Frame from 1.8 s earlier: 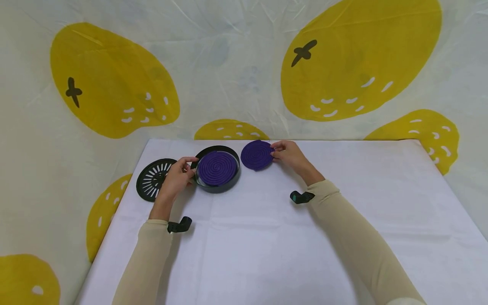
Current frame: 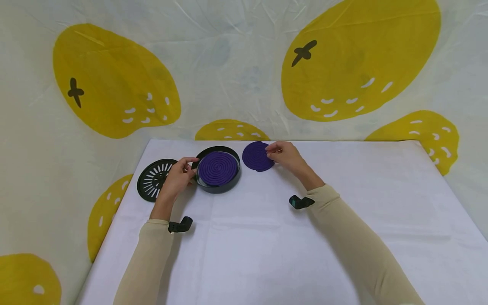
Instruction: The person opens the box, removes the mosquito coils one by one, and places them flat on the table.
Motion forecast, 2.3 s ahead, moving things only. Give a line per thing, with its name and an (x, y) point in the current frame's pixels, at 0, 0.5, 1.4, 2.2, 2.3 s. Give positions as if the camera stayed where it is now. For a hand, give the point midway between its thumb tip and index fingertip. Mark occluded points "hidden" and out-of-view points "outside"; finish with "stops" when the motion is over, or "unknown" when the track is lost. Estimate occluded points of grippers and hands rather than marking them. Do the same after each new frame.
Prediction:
right hand: (272, 153) (262, 153) (245, 156) (233, 162) (232, 162)

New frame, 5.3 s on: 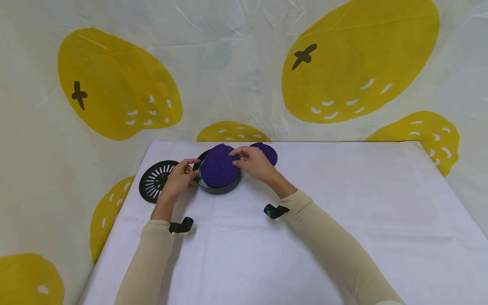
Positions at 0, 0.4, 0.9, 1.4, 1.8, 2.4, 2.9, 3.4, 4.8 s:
purple mosquito coil: (222, 164) (227, 163) (234, 163) (243, 163) (250, 162) (262, 162) (271, 160) (279, 158) (298, 154)
right hand: (236, 160) (242, 159) (249, 160) (259, 159) (267, 158) (278, 157) (288, 155) (295, 153) (315, 149)

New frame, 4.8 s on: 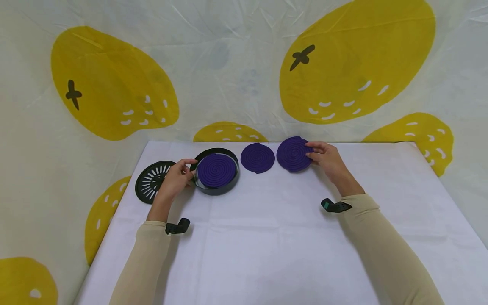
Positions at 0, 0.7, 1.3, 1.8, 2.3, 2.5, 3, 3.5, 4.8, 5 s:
right hand: (312, 149) (313, 151) (313, 152) (314, 152) (314, 154) (315, 153) (312, 148) (301, 150) (269, 158) (265, 158)

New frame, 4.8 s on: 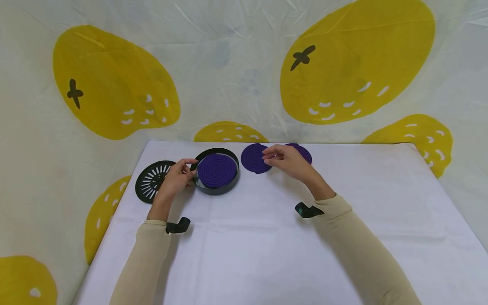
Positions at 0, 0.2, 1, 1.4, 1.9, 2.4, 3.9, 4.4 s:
right hand: (269, 158) (265, 158) (252, 161) (248, 161) (243, 161) (240, 161) (227, 161) (226, 162)

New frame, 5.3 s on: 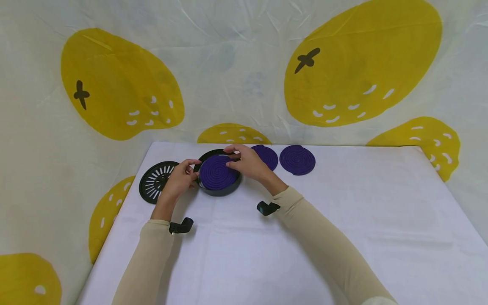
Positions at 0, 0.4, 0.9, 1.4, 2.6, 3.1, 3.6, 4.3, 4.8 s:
purple mosquito coil: (219, 172) (219, 172) (218, 172) (219, 171) (219, 167) (225, 165) (237, 162) (249, 161) (259, 162)
right hand: (230, 158) (231, 160) (232, 165) (232, 166) (234, 162) (241, 159) (253, 158) (265, 157) (276, 158)

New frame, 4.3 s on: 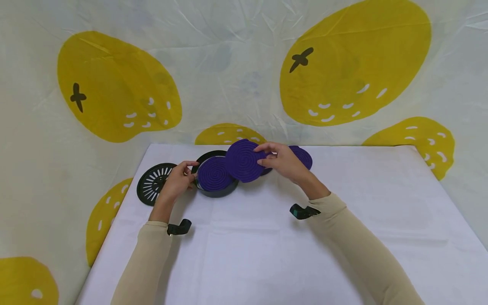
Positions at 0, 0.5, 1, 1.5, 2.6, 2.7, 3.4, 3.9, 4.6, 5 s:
purple mosquito coil: (246, 161) (256, 161) (267, 164) (276, 165) (295, 164) (295, 164) (306, 163) (315, 162) (325, 161) (329, 160)
right hand: (261, 157) (273, 158) (283, 161) (293, 162) (312, 160) (313, 160) (325, 160) (333, 159) (345, 158) (350, 156)

